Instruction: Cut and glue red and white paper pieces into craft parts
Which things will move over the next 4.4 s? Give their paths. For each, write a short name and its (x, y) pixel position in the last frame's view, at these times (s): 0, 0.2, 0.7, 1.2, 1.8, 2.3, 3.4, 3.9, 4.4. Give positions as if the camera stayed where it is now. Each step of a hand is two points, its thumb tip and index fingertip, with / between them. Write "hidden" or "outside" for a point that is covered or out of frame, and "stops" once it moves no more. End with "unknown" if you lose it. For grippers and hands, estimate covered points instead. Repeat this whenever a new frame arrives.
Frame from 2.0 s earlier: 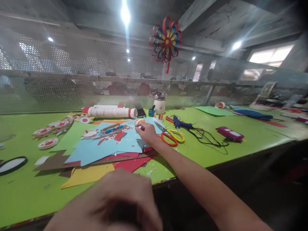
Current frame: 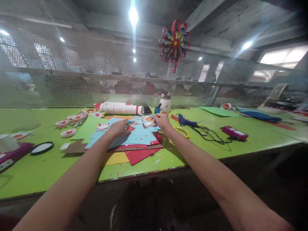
light blue paper sheet: (135, 137) (135, 137) (135, 137) (135, 137) (135, 137) (135, 137) (144, 117) (141, 111) (140, 111)
large red paper sheet: (134, 147) (134, 147) (134, 147) (134, 147) (134, 147) (134, 147) (134, 147) (145, 131) (142, 129)
small white paper strip: (153, 117) (156, 111) (163, 115) stops
left hand: (130, 130)/(129, 126) (130, 131)/(129, 127) (131, 133)/(131, 131) (132, 133)/(131, 132) (132, 132)/(133, 129) (133, 131)/(133, 128) (145, 139)/(145, 129) (140, 133)/(137, 136) (141, 126)/(139, 131)
right hand: (151, 115)/(152, 114) (154, 111)/(155, 110) (163, 114)/(164, 111) (164, 119)/(165, 117) (163, 123)/(164, 122) (168, 121)/(168, 119) (156, 136)/(154, 138) (158, 128)/(156, 130) (162, 117)/(162, 119)

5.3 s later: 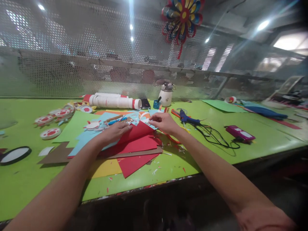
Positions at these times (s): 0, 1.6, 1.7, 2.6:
light blue paper sheet: (126, 121) (136, 135) (137, 137) hidden
large red paper sheet: (135, 133) (135, 152) stops
left hand: (133, 126)/(132, 133) (130, 154)/(133, 144) (127, 148)/(132, 142) unknown
right hand: (148, 123)/(149, 123) (158, 150)/(154, 144) (156, 148)/(152, 143) (154, 137)/(155, 143)

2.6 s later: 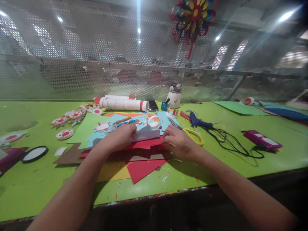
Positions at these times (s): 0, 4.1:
right hand: (164, 141)/(165, 148) (165, 161)/(162, 159)

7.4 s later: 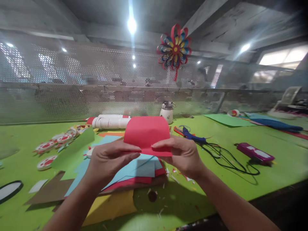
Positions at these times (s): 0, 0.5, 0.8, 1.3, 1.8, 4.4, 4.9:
small red paper square: (147, 135) (143, 124) (143, 131) (144, 137) (144, 140) hidden (145, 191)
left hand: (138, 153)/(140, 151) (138, 144)/(138, 147) (139, 142)/(137, 145) (139, 140)/(136, 144) (140, 142)/(128, 140) unknown
right hand: (158, 155)/(154, 148) (154, 148)/(156, 147) (155, 145)/(158, 146) (153, 144)/(158, 147) (156, 146)/(160, 148) outside/(176, 212) outside/(161, 225)

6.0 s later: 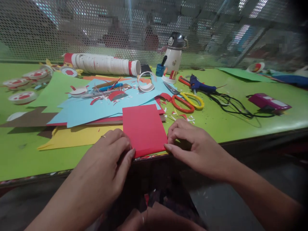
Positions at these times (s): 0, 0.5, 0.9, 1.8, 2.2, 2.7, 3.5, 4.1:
left hand: (134, 149)/(131, 162) (136, 150)/(130, 161) (135, 150)/(130, 161) (132, 163)/(140, 157) (133, 179)/(137, 158) (133, 182)/(141, 160) (132, 183)/(143, 160) (131, 179)/(139, 159)
right hand: (168, 143)/(173, 150) (166, 142)/(174, 148) (166, 143)/(175, 149) (169, 140)/(167, 142) (157, 186)/(152, 156) (152, 184)/(150, 152) (147, 186)/(146, 154) (160, 179)/(161, 152)

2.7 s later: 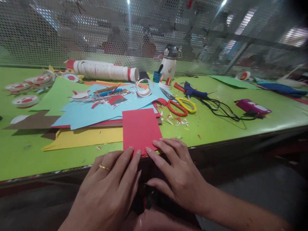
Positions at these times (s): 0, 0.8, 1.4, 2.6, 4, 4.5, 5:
small red paper square: (141, 131) (142, 131) (142, 132) (142, 132) (139, 133) (143, 127) (141, 101)
left hand: (132, 180)/(140, 159) (131, 180)/(142, 159) (130, 177)/(138, 158) (131, 176)/(136, 158) (106, 167)/(103, 148) (127, 145)/(127, 146) (133, 121)/(123, 128)
right hand: (149, 181)/(148, 151) (145, 181)/(144, 153) (157, 175)/(158, 151) (152, 177)/(146, 152) (156, 147)/(154, 132) (156, 146)/(154, 132) (167, 118)/(164, 129)

